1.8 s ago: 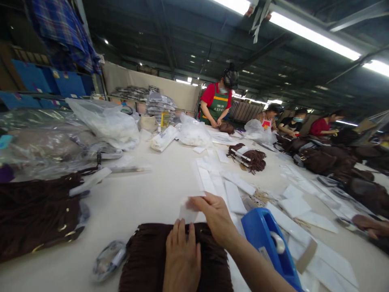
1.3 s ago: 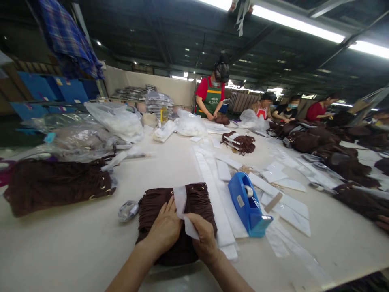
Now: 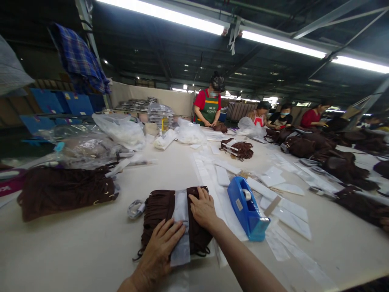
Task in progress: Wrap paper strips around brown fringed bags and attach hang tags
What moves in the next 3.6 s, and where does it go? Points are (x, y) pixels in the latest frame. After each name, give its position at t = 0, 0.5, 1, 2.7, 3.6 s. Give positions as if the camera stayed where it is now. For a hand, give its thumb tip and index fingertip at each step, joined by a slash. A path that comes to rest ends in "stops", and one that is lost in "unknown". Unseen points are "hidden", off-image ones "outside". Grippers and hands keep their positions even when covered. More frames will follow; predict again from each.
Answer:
left hand: (173, 250)/(186, 227) (172, 249)/(185, 228) (179, 253)/(184, 228) (171, 252)/(189, 243) (177, 234)/(177, 235)
right hand: (194, 201)/(191, 194) (193, 248)/(190, 243) (202, 258)/(199, 255) outside (183, 212)/(184, 222)

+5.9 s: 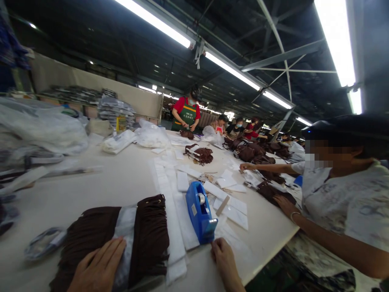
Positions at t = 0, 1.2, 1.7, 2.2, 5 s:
white paper strip: (125, 237) (143, 240) (139, 234) (138, 236) (118, 245)
left hand: (102, 269)/(124, 247) (120, 263)/(128, 245) (110, 270)/(122, 247) (107, 267)/(126, 246) unknown
right hand: (214, 240)/(216, 250) (128, 228)/(129, 219) (121, 247)/(104, 250) (135, 239)/(126, 233) unknown

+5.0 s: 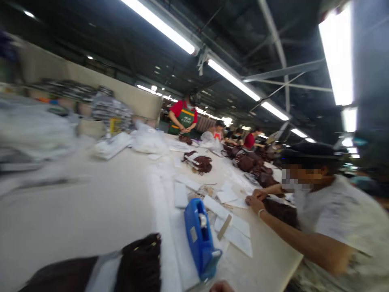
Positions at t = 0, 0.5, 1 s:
white paper strip: (105, 273) outside outside

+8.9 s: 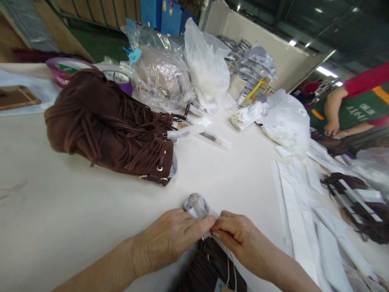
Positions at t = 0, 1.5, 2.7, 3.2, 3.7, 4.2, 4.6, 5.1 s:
brown fringed bag: (208, 272) (205, 276) (198, 283) outside outside outside outside outside
brown cardboard hang tag with string: (225, 288) outside outside outside outside outside outside outside
left hand: (191, 229)/(214, 221) (192, 240)/(191, 244) (192, 242)/(191, 251) (161, 247)/(155, 261) (161, 256)/(162, 249) (186, 254)/(183, 253) (183, 258)/(177, 252) outside/(178, 286)
right hand: (216, 229)/(212, 244) (211, 239)/(210, 248) (205, 245)/(198, 247) (200, 248)/(192, 243) (193, 244)/(183, 247) (203, 245)/(195, 243) (222, 289)/(218, 265) outside/(218, 269)

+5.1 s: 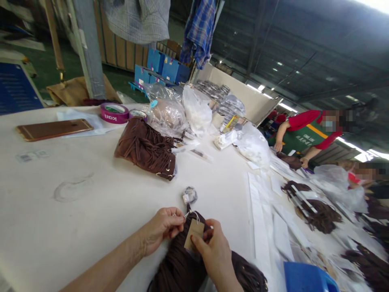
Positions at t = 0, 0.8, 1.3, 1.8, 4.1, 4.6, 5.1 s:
brown fringed bag: (198, 266) (198, 266) (198, 266) (206, 256) (200, 268) (208, 273) (204, 271)
brown cardboard hang tag with string: (194, 238) (180, 224) (171, 218) (144, 211) (189, 209) stops
left hand: (186, 221)/(183, 222) (187, 255)/(190, 241) (170, 222)/(175, 217) (144, 199)/(145, 195) unknown
right hand: (198, 236)/(204, 225) (187, 221)/(190, 229) (188, 228)/(185, 230) (202, 224)/(201, 218) (203, 250)/(190, 247) (210, 245)/(197, 240) (209, 245)/(196, 242)

